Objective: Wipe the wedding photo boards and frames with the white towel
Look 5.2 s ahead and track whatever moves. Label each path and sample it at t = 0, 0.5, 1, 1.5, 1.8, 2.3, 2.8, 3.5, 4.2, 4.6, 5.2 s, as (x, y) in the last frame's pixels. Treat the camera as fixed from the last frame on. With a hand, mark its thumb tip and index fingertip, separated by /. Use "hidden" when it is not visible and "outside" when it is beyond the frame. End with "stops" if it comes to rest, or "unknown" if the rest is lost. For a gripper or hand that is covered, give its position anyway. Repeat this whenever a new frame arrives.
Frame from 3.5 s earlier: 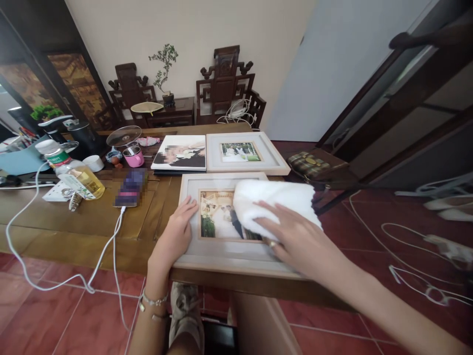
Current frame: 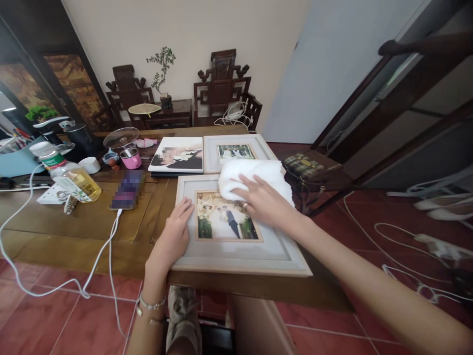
white towel: (255, 181) (271, 264) (252, 178) (263, 264) (255, 200) (253, 222) (244, 206) (249, 264) (222, 204) (272, 240) (232, 173)
left hand: (183, 222)/(197, 206) (183, 222)/(195, 205) (183, 222)/(196, 205) (182, 223)/(195, 205) (183, 224)/(196, 206) (184, 222)/(197, 205) (183, 223)/(197, 205) (184, 222)/(197, 206) (183, 211)/(184, 192) (190, 216)/(193, 202) (183, 223)/(199, 205)
right hand: (252, 203)/(230, 196) (285, 307)/(242, 304) (247, 198)/(227, 191) (275, 307)/(229, 299) (246, 222)/(225, 216) (252, 252)/(220, 247) (236, 227)/(215, 221) (248, 311)/(210, 300) (206, 230)/(191, 223) (263, 278)/(233, 269) (236, 197)/(217, 188)

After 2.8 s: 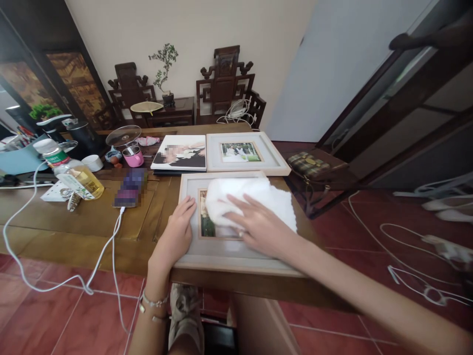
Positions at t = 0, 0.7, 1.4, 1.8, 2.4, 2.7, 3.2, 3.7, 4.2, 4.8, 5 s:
white towel: (249, 204) (254, 262) (226, 202) (278, 239) (237, 170) (217, 179) (278, 176) (314, 256) (271, 179) (295, 255) (278, 216)
left hand: (186, 220)/(200, 203) (187, 219)/(200, 203) (187, 209)/(188, 189) (193, 214)/(197, 200) (186, 221)/(202, 203) (186, 222)/(207, 212) (185, 222)/(201, 205) stops
right hand: (240, 226)/(219, 219) (253, 311)/(214, 299) (210, 228)/(194, 221) (269, 278)/(238, 268) (241, 195)/(221, 186) (215, 195)/(196, 193) (283, 196)/(253, 190) (339, 293)/(280, 278) (273, 201)/(248, 190) (318, 300)/(261, 280) (290, 247)/(255, 233)

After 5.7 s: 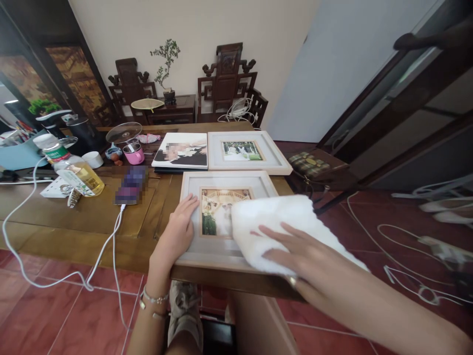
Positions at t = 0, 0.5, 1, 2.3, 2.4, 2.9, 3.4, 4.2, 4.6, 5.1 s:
white towel: (287, 232) (268, 187) (275, 214) (278, 254) (274, 233) (269, 183) (281, 228) (279, 215) (281, 215) (271, 191)
right hand: (300, 268)/(258, 258) (268, 208)/(247, 199) (283, 244)/(252, 236) (306, 295)/(254, 280) (289, 267)/(251, 256) (263, 205)/(245, 196) (302, 265)/(264, 256) (283, 244)/(254, 234) (279, 242)/(253, 230) (263, 215)/(244, 206)

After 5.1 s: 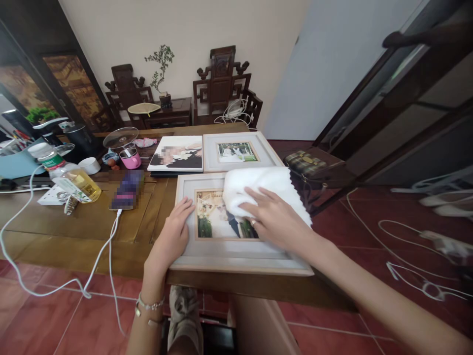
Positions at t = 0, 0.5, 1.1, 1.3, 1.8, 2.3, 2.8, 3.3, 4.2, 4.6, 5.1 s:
white towel: (263, 193) (262, 238) (258, 190) (266, 227) (256, 193) (261, 212) (249, 219) (250, 188) (245, 187) (247, 231) (246, 204)
right hand: (256, 217)/(238, 209) (271, 268)/(234, 260) (251, 213)/(233, 206) (265, 260)/(236, 255) (248, 215)/(228, 207) (257, 239)/(230, 233) (249, 244)/(225, 239) (241, 210)/(224, 203) (240, 209)/(221, 200) (253, 264)/(220, 261) (246, 228)/(221, 218)

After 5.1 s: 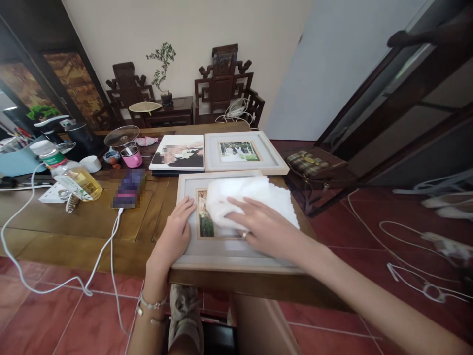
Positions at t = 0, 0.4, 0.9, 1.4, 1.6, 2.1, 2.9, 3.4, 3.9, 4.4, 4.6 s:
white towel: (249, 203) (250, 198) (249, 221) (255, 179) (262, 191) (272, 215) (298, 245) (262, 173) (289, 235) (270, 195) (263, 177)
right hand: (249, 228)/(224, 217) (248, 223)/(222, 216) (258, 253)/(223, 245) (268, 203)/(243, 200) (269, 211)/(243, 206) (313, 239)/(269, 235) (322, 271)/(267, 258) (264, 194)/(246, 181) (305, 268)/(261, 248) (269, 218)/(248, 201) (258, 195)/(242, 182)

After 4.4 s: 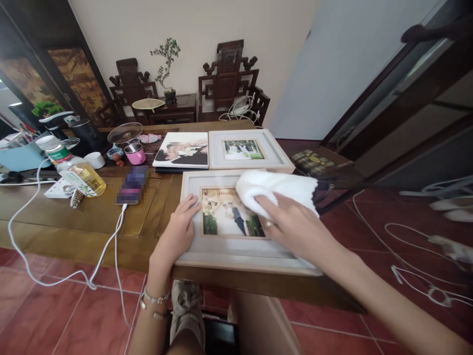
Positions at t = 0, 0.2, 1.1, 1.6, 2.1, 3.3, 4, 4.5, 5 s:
white towel: (276, 193) (269, 175) (277, 198) (275, 211) (269, 204) (246, 181) (247, 248) (235, 181) (257, 257)
right hand: (274, 216)/(253, 199) (263, 193)/(246, 179) (280, 225)/(251, 209) (283, 241)/(246, 230) (269, 228)/(240, 215) (241, 203)/(218, 194) (252, 288)/(212, 279) (229, 204)/(207, 199) (263, 305)/(222, 302)

